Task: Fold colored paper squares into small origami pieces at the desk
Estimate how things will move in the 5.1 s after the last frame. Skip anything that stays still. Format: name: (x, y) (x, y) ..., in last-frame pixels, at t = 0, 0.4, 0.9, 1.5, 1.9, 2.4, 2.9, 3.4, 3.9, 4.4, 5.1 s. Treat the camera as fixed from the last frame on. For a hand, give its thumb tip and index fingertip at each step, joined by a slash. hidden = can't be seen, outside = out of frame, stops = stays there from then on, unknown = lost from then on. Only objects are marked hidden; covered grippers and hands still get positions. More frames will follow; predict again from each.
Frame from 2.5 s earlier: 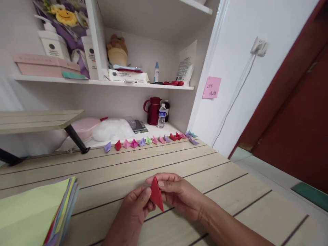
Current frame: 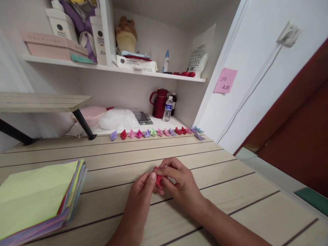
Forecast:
red folded origami paper: (159, 180) (150, 169) (154, 172) (160, 180) (152, 173) (156, 172) (154, 173) (168, 183) (155, 171) (158, 173) (158, 173)
left hand: (157, 172)/(163, 179) (152, 169)/(158, 171) (154, 173)/(158, 172) (160, 178)/(158, 178) (154, 173)/(157, 177) (158, 175)/(161, 181) (153, 172)/(157, 177) (163, 180)/(164, 173) (155, 174)/(154, 174) (160, 176)/(158, 179) (161, 178)/(158, 183)
right hand: (163, 176)/(153, 174) (161, 178)/(156, 156) (160, 170)/(156, 172) (162, 171)/(164, 181) (163, 173)/(154, 176) (160, 174)/(165, 186) (157, 174)/(163, 184) (173, 178)/(172, 195) (167, 162)/(161, 179) (160, 171)/(166, 179) (161, 169)/(164, 177)

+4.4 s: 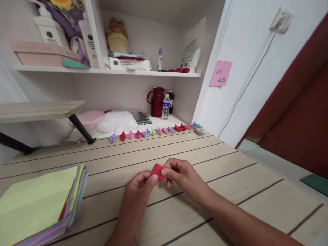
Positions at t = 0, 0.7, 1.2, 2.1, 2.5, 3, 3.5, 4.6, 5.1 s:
red folded origami paper: (157, 172) (157, 172) (157, 173) (158, 174) (155, 173) (160, 163) (156, 169) (156, 173) (155, 173)
left hand: (159, 175)/(158, 178) (160, 177)/(158, 181) (158, 176)/(157, 180) (160, 181)/(157, 189) (157, 178)/(153, 180) (150, 172)/(147, 171) (153, 174)/(153, 185) (149, 172)/(146, 194) (152, 175)/(150, 192)
right hand: (159, 170)/(166, 177) (159, 168)/(164, 176) (161, 170)/(161, 170) (161, 170)/(162, 173) (159, 171)/(161, 171) (164, 163)/(164, 165) (160, 167)/(162, 168) (162, 173)/(156, 166) (165, 174)/(156, 170)

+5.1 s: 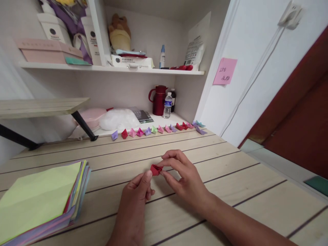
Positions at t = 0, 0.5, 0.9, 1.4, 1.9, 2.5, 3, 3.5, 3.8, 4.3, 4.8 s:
red folded origami paper: (156, 170) (156, 171) (157, 172) (157, 172) (157, 171) (159, 172) (161, 173) (161, 180) (160, 183) (159, 180) (158, 180)
left hand: (153, 171)/(151, 188) (154, 173)/(151, 190) (155, 172)/(152, 190) (153, 171)/(151, 192) (155, 172)/(150, 192) (155, 172)/(151, 190) (154, 172)/(152, 179) (160, 178)/(159, 175) (157, 177)/(156, 178) (155, 175)/(153, 175) (153, 173)/(153, 175)
right hand: (166, 171)/(158, 167) (166, 171)/(159, 170) (166, 172)/(160, 174) (165, 172)/(161, 176) (163, 172)/(158, 176) (166, 173)/(160, 182) (166, 169)/(162, 173) (163, 176)/(160, 179) (163, 178)/(159, 181) stops

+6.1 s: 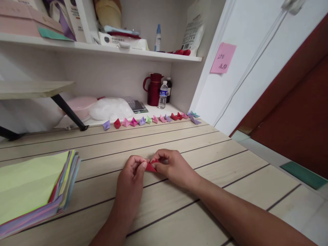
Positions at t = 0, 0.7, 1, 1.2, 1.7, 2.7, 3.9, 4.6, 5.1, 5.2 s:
red folded origami paper: (150, 167) (153, 168) (153, 166) (153, 168) (154, 172) (157, 176) (163, 178) (161, 180) (164, 181) (164, 181)
left hand: (147, 161)/(146, 164) (153, 164)/(150, 155) (156, 169)/(154, 162) (155, 172)/(153, 165) (155, 177)/(153, 175) (154, 181)/(155, 177) (154, 180)/(159, 182) (156, 182)/(160, 180) (156, 182)/(161, 183) (156, 183)/(161, 184)
right hand: (155, 166)/(152, 167) (156, 169)/(156, 169) (157, 168)/(157, 168) (157, 169)/(156, 169) (159, 171)/(156, 171) (160, 174)/(159, 174) (166, 176)/(168, 172) (165, 179)/(160, 181) (173, 177)/(166, 162) (174, 176)/(169, 165)

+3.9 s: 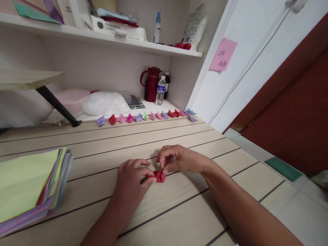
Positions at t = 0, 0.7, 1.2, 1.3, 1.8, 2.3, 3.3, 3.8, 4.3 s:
left hand: (150, 178)/(154, 180) (151, 180)/(155, 178) (152, 180)/(157, 182) (152, 181)/(157, 182) (155, 181)/(159, 178) (151, 178)/(157, 181) (155, 179)/(159, 180) (156, 179)/(159, 181) (156, 178)/(159, 176)
right hand: (162, 176)/(165, 171) (162, 178)/(157, 180) (169, 176)/(162, 161) (170, 175)/(166, 164) (165, 175)/(167, 174) (166, 175)/(165, 169) (166, 176)/(164, 175) stops

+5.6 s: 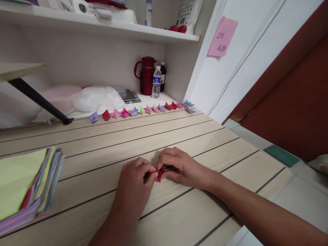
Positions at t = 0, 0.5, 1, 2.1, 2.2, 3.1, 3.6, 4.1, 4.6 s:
red folded origami paper: (159, 174) (158, 172) (158, 170) (160, 166) (161, 167) stops
left hand: (152, 173)/(157, 177) (152, 170)/(156, 173) (154, 168)/(157, 170) (156, 164)/(159, 170) (156, 165)/(159, 172) (160, 168)/(159, 169) (159, 168)/(156, 168) (157, 168)/(157, 167) (157, 170)/(158, 169)
right hand: (160, 176)/(159, 173) (160, 169)/(163, 169) (161, 165)/(163, 167) (159, 180)/(163, 163) (160, 182)/(164, 163) (161, 181)/(168, 167) (163, 164)/(164, 159) (167, 163)/(163, 165) (167, 164)/(165, 168)

